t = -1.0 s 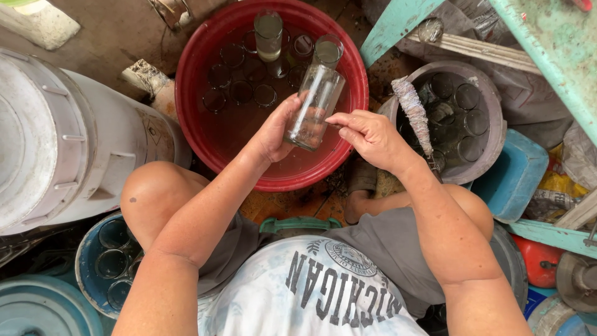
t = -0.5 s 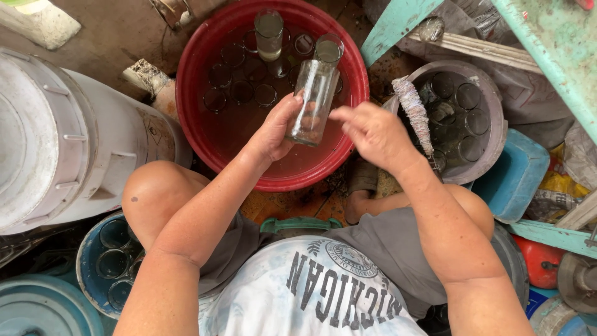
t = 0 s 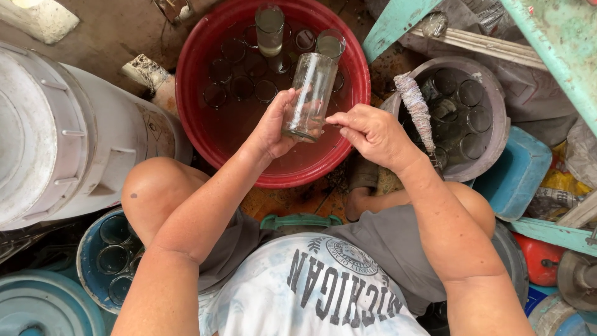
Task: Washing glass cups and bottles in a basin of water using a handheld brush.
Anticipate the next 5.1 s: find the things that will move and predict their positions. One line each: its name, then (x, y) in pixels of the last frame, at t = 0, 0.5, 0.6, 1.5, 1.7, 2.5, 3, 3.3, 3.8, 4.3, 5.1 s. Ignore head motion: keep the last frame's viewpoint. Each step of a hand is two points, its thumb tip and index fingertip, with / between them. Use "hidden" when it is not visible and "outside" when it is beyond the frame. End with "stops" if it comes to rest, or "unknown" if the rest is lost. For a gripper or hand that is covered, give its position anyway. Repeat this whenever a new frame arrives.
clear drinking glass: (310, 97) (315, 101) (317, 103) (319, 109) (318, 108) (319, 106) (317, 103) (318, 104) (320, 104) (319, 105) (316, 98)
small scraper blade: (328, 123) (344, 89) (347, 82) (346, 94) (345, 97) hidden hidden hidden hidden hidden (342, 85)
left hand: (294, 91)/(311, 89) (302, 97)/(311, 85) (304, 100)/(311, 83) (314, 114)/(313, 86) (312, 112)/(313, 85) (310, 109)/(314, 84) (311, 111)/(312, 85) (314, 115)/(311, 84) (318, 120)/(310, 82) (322, 124)/(310, 82) (298, 100)/(308, 82)
right hand: (341, 128)/(329, 120) (350, 112)/(338, 100) (363, 101)/(354, 86) (355, 107)/(346, 93) (356, 106)/(347, 92) (360, 107)/(352, 92) (356, 111)/(346, 95) (356, 109)/(346, 94) (357, 107)/(346, 92) (338, 124)/(328, 114) (359, 103)/(350, 89)

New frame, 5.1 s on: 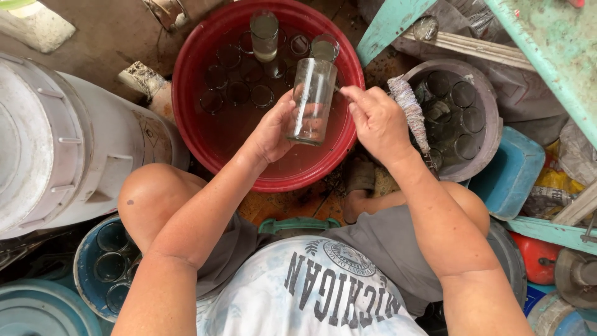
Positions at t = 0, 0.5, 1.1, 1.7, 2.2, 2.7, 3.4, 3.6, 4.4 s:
clear drinking glass: (312, 102) (314, 105) (315, 106) (316, 107) (316, 106) (310, 104) (285, 103) (281, 101) (281, 96)
cloth-wrapped bottle brush: (414, 116) (414, 116) (414, 116) (414, 116) (414, 116) (414, 116) (414, 116) (414, 116) (381, 110)
small scraper blade: (337, 89) (322, 124) hidden hidden (343, 93) (345, 96) hidden hidden hidden
left hand: (294, 104)/(303, 86) (300, 110)/(306, 86) (304, 112)/(305, 84) (313, 122)/(303, 82) (306, 122)/(307, 86) (299, 116)/(304, 84) (278, 115)/(283, 81) (274, 114)/(280, 80) (284, 98)/(282, 71)
right hand: (354, 107)/(344, 93) (336, 128)/(320, 121) (340, 123)/(330, 113) (337, 124)/(326, 113) (353, 108)/(345, 93) (351, 104)/(344, 90) (552, 47)/(556, 26) (455, 76)/(458, 67) (416, 133)/(420, 133)

